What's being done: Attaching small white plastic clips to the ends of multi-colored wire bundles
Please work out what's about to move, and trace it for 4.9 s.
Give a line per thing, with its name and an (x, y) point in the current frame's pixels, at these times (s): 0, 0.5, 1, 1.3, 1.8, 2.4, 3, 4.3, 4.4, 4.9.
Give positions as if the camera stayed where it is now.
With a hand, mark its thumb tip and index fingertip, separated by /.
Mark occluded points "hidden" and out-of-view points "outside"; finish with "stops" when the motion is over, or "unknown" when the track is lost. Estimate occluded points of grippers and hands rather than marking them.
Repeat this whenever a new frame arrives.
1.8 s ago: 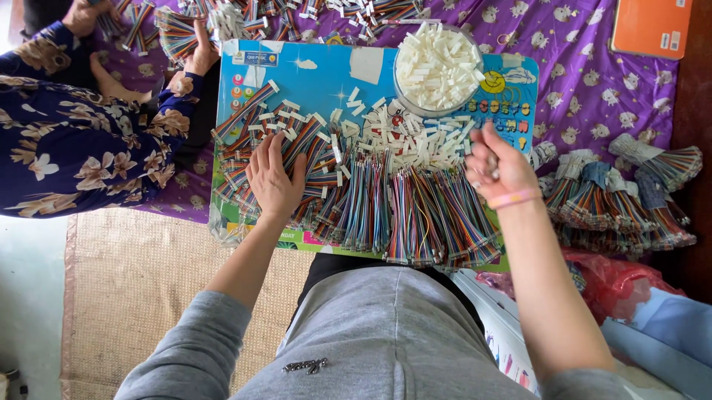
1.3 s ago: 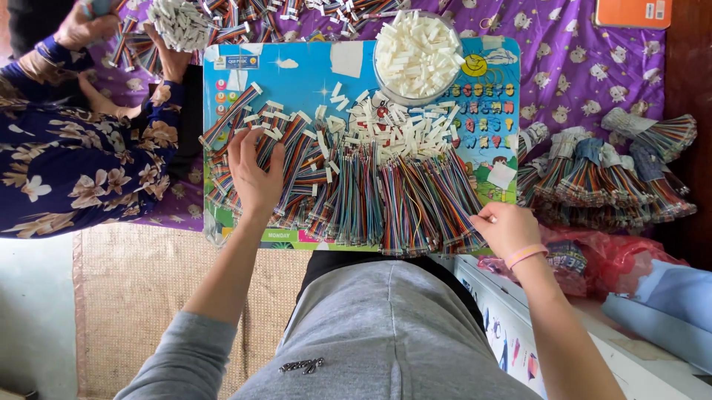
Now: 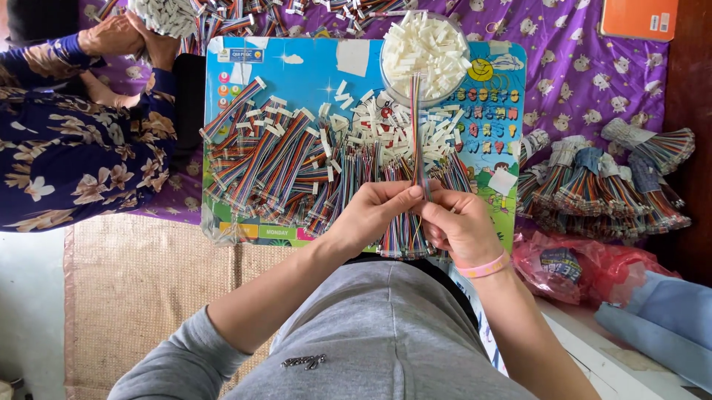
multi-colored wire bundle: (417, 142) (389, 146) (382, 167) (389, 222) (383, 227) (375, 228) (374, 227) (372, 228) (365, 233) (370, 224)
left hand: (427, 182)/(433, 209) (405, 147)/(416, 155) (378, 109)/(393, 110) (423, 184)/(425, 191) (419, 192)/(421, 197) (413, 195)/(413, 203) (408, 195)/(407, 203) (404, 195)/(409, 204) (404, 197)/(406, 207) (405, 193)/(410, 200)
right hand: (417, 207)/(419, 213) (402, 209)/(412, 224) (395, 226)/(395, 232) (419, 161)/(412, 167) (420, 162)/(414, 167) (409, 166)/(405, 180) (414, 169)/(412, 185) (411, 173)/(406, 187) (403, 175)/(400, 187) (438, 166)/(419, 148)

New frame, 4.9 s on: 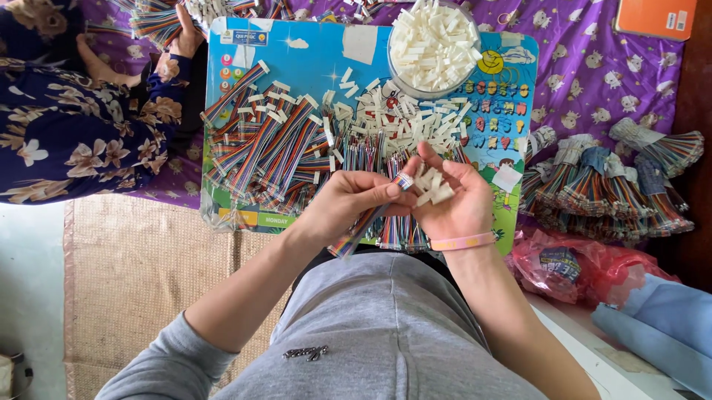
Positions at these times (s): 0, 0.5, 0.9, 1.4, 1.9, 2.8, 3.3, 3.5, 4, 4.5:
multi-colored wire bundle: (368, 219) (365, 217) (362, 217) (360, 218) (347, 217) (343, 215) (343, 217) (341, 220) (342, 218) (341, 209)
handful of white plastic clips: (433, 187) (427, 193) (421, 200) (431, 207) (445, 210) (449, 208) (449, 207) (449, 207) (447, 216) (440, 204)
small white plastic clip: hidden hidden hidden (424, 205) (413, 206) (410, 206) (407, 202) (406, 204) (405, 212) (406, 193)
left hand: (405, 188)/(410, 196) (401, 190)/(403, 198) (402, 198)/(404, 206) (404, 213)/(407, 215) (397, 213)/(396, 218) (391, 208)/(393, 218) (391, 208)/(397, 219) (391, 214)/(396, 224) (388, 218)/(396, 224) (388, 195)/(394, 212)
right hand: (441, 162)/(422, 143) (417, 172)/(411, 159) (410, 187)/(400, 176) (412, 201)/(402, 194) (420, 206)/(410, 197) (414, 209)/(408, 199) (409, 206)/(409, 197) (409, 209)/(409, 200) (405, 217)/(404, 208) (408, 196)/(406, 192)

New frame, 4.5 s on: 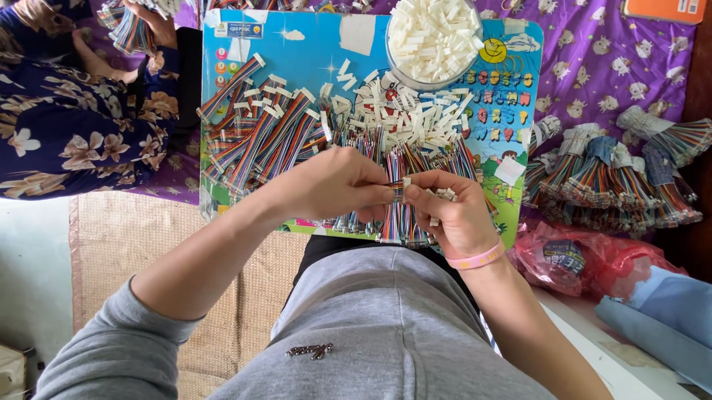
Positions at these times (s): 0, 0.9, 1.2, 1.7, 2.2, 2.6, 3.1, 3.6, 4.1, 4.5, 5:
multi-colored wire bundle: (339, 204) (349, 210) (346, 214) (338, 220) (348, 214) (347, 212) (353, 206) (349, 201) (346, 195) (339, 188) (345, 166)
handful of white plastic clips: (442, 198) (448, 204) (447, 205) (442, 207) (445, 203) (445, 202) (442, 201) (437, 201) (434, 199) (424, 197) (439, 192)
small white plastic clip: (406, 187) (414, 197) (411, 201) (404, 201) (412, 196) (412, 196) (412, 192) (408, 190) (404, 188) (397, 184) (410, 174)
left hand: (387, 190)/(393, 207) (383, 184)/(381, 201) (383, 188)/(377, 202) (378, 193)/(367, 207) (380, 191)/(372, 207) (380, 188)/(374, 205) (388, 188)/(382, 201) (388, 189)/(384, 200) (384, 197)/(374, 207) (383, 190)/(374, 198) (382, 178)/(377, 176)
right hand: (408, 190)/(406, 186) (411, 200)/(407, 194) (411, 203)/(407, 197) (407, 206)/(403, 200) (408, 201)/(404, 195) (411, 203)/(407, 196) (407, 200)/(406, 192) (401, 196)/(401, 190) (402, 192)/(401, 188) (397, 192)/(397, 186) (416, 179)/(410, 173)

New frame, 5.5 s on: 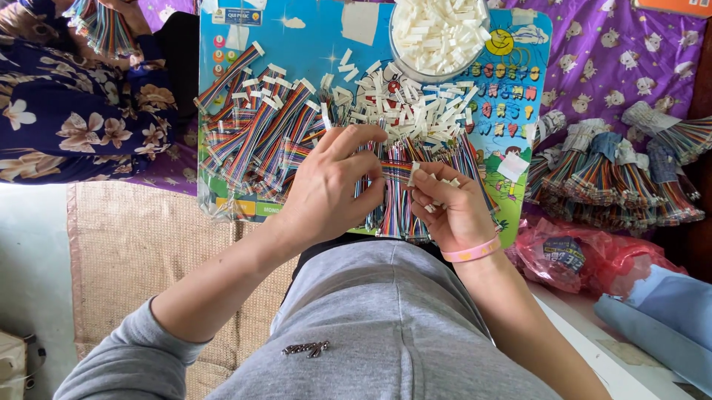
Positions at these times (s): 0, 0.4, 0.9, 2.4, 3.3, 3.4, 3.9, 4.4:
multi-colored wire bundle: (347, 162) (352, 166) (299, 138) (293, 131) stops
multi-colored wire bundle: hidden hidden (470, 192) (438, 130) (398, 194) (389, 208) (386, 209) (381, 205)
handful of white plastic clips: (443, 189) (444, 189) (504, 205) (468, 207) (471, 198) (471, 197) (472, 192) (472, 188)
small white plastic clip: (414, 173) (417, 174) (329, 101) (316, 79) stops
left hand: (378, 178)/(372, 180) (387, 182)/(382, 184) (315, 123)/(313, 121) (437, 178)/(435, 194) (438, 140)/(440, 154) (441, 167)/(437, 179) (432, 175)/(434, 186) (423, 174)/(427, 181)
right hand: (416, 177)/(412, 168) (416, 177)/(412, 170) (499, 161)/(482, 182) (430, 203)/(431, 212) (450, 182)/(433, 187) (452, 157)/(440, 164) (444, 149)/(436, 154) (439, 150)/(434, 157)

